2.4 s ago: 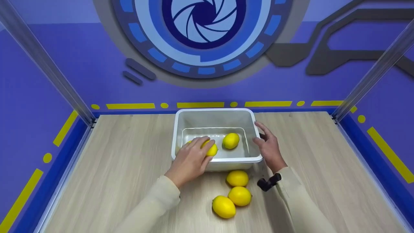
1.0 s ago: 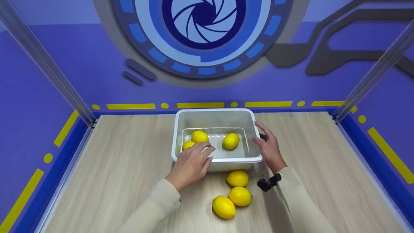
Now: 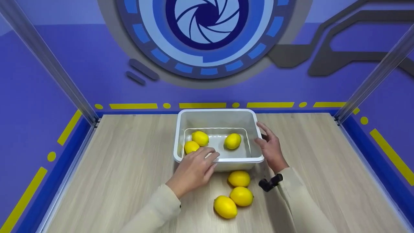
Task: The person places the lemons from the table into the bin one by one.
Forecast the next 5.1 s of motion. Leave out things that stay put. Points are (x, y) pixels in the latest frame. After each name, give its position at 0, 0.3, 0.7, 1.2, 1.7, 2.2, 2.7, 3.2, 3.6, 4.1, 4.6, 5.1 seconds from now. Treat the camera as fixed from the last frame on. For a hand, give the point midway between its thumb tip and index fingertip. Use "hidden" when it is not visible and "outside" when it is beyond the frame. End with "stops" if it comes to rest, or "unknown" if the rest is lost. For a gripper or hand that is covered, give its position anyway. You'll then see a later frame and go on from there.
left hand: (221, 162) (222, 164) (223, 167) (226, 171) (229, 176) (232, 182) (235, 189) (235, 193) (236, 196) (237, 199) (238, 201) (238, 204)

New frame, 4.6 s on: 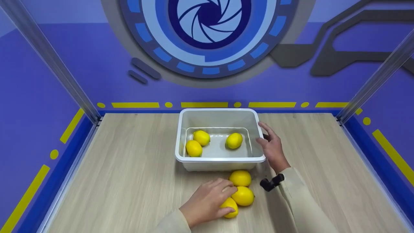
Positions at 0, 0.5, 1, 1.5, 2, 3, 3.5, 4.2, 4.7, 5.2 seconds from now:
left hand: (239, 201) (239, 204) (239, 207) (238, 208) (238, 211) (235, 215) (234, 215) (234, 214) (232, 211) (232, 208)

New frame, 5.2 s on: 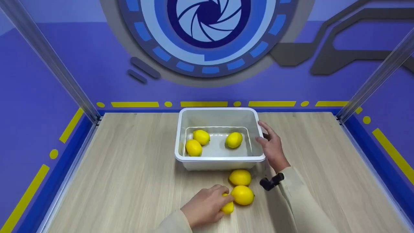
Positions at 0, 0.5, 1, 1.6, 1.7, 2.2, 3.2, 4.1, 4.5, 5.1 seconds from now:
yellow lemon: (224, 204) (225, 199) (224, 194) (224, 190) (224, 189) (224, 186) (223, 180) (223, 174) (223, 172) (222, 168)
left hand: (232, 208) (231, 204) (231, 199) (231, 194) (231, 193) (231, 190) (230, 185) (230, 179) (230, 176) (229, 173)

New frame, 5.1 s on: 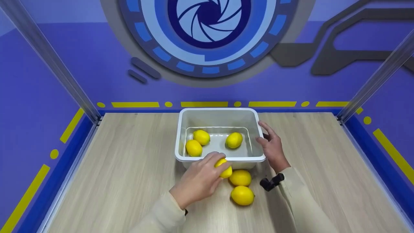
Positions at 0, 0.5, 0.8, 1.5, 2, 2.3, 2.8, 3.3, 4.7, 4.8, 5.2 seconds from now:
yellow lemon: (223, 168) (223, 165) (222, 163) (223, 158) (223, 154) (222, 151) (222, 149) (221, 147) (222, 141) stops
left hand: (229, 173) (229, 170) (229, 169) (229, 164) (229, 158) (228, 156) (228, 154) (228, 150) (228, 152) (229, 154) (231, 158)

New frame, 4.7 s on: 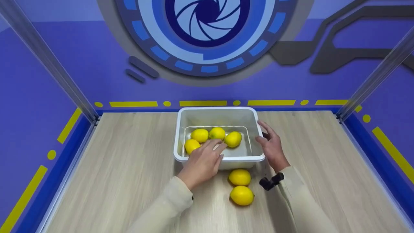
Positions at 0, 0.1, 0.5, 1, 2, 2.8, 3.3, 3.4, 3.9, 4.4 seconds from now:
left hand: (228, 152) (228, 154) (230, 158) (233, 163) (240, 173) (243, 180) (246, 185) (246, 185) (247, 188) (249, 191)

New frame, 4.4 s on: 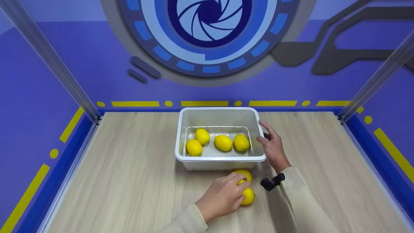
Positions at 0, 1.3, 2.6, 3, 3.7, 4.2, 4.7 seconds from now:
left hand: (250, 191) (251, 197) (252, 199) (251, 200) (251, 202) (248, 207) (248, 207)

